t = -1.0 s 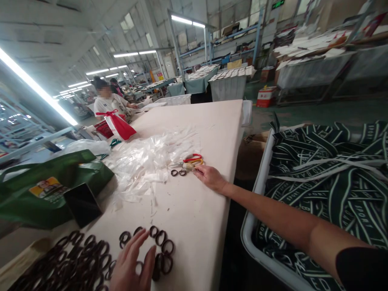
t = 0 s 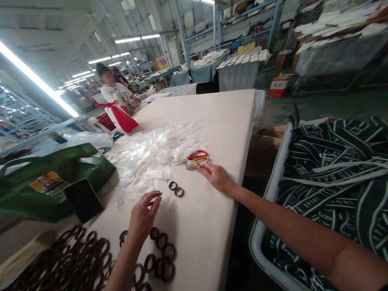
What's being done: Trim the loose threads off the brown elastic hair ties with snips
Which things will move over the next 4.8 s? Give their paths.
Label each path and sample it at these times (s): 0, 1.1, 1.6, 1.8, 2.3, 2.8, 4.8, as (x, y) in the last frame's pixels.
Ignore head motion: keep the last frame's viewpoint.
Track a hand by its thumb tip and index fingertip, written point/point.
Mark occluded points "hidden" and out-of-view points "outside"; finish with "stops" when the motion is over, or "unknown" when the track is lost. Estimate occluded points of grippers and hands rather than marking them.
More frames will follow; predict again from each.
left hand: (161, 198)/(163, 196) (134, 272)/(127, 249) (151, 248)/(140, 227) (129, 269)/(115, 247) outside outside outside

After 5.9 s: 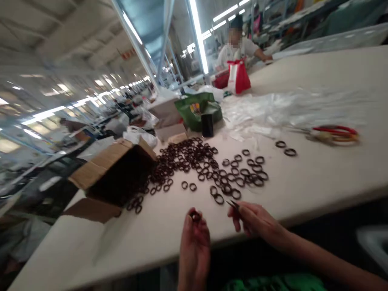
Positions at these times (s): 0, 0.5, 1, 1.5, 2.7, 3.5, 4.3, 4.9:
small metal thread snips: (234, 206) (244, 202) (235, 202) (242, 210) (251, 205) (246, 220) (249, 218) (270, 185)
brown elastic hair tie: (195, 216) (199, 216) (222, 218) (230, 213) (228, 213) (230, 218) (231, 217) (212, 205)
left hand: (193, 220)/(195, 215) (193, 214)/(199, 220) (218, 212)/(218, 223) (226, 212)/(224, 217) (233, 215)/(227, 221) (234, 220)/(230, 223) (237, 221)/(231, 225) (219, 213)/(214, 213)
right hand: (241, 210)/(232, 222) (246, 203)/(240, 210) (234, 207)/(228, 210) (235, 215)/(235, 216) (253, 208)/(251, 217) (246, 225)/(249, 229) (248, 218)/(251, 225) (270, 191)/(274, 199)

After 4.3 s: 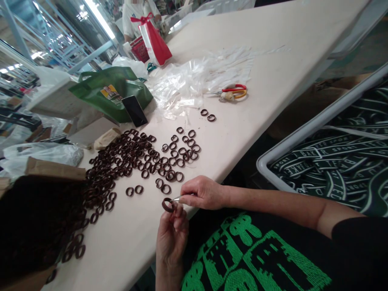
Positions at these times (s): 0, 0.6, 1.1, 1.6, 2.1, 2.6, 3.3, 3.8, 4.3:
small metal thread snips: (183, 197) (194, 157) (176, 195) (177, 198) (179, 198) (179, 198) (178, 188) (184, 171) (181, 196)
brown elastic hair tie: (169, 205) (148, 204) (159, 203) (165, 202) stops
left hand: (172, 208)/(171, 213) (155, 209)/(154, 209) (163, 204)/(163, 206) (167, 204)/(167, 206) (169, 202)/(169, 205) (169, 203)/(168, 208) (169, 198)/(171, 199) (170, 201)/(170, 204) (167, 201)/(170, 206)
right hand: (180, 200)/(187, 202) (194, 164)/(201, 167) (175, 201)/(185, 201) (176, 205)/(186, 202) (178, 203)/(190, 201) (178, 204)/(190, 200) (169, 199)/(176, 195) (176, 180)/(184, 180) (182, 201)/(187, 201)

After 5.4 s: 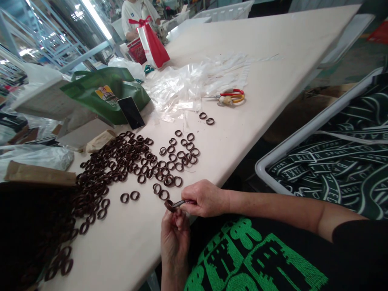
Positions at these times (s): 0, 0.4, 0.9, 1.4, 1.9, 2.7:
small metal thread snips: (182, 203) (184, 196) (182, 202) (179, 195) (162, 168) (171, 129)
brown elastic hair tie: (170, 206) (165, 206) (171, 207) (157, 206) (142, 206) (136, 181)
right hand: (184, 208)/(192, 206) (184, 201)/(194, 200) (183, 206)/(192, 204) (178, 198)/(192, 198) (160, 174)/(170, 175) (171, 132)/(173, 134)

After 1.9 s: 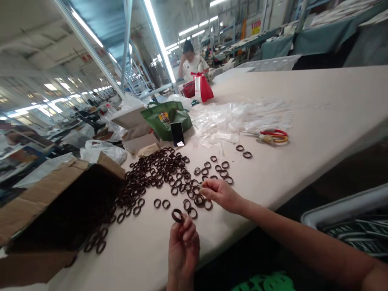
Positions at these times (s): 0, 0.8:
small metal thread snips: (201, 188) (209, 156)
brown elastic hair tie: (178, 216) (173, 193)
left hand: (180, 223)/(182, 224) (172, 192)/(175, 196)
right hand: (200, 192)/(205, 197) (208, 158)/(209, 160)

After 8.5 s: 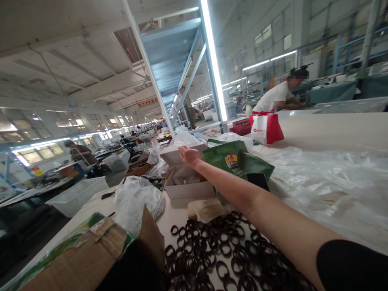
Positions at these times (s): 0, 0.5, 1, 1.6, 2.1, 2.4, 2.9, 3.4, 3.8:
white lidded cardboard box: (187, 176) (185, 184) (188, 187) stops
right hand: (179, 159)/(181, 153) (182, 187)/(184, 185) outside unknown

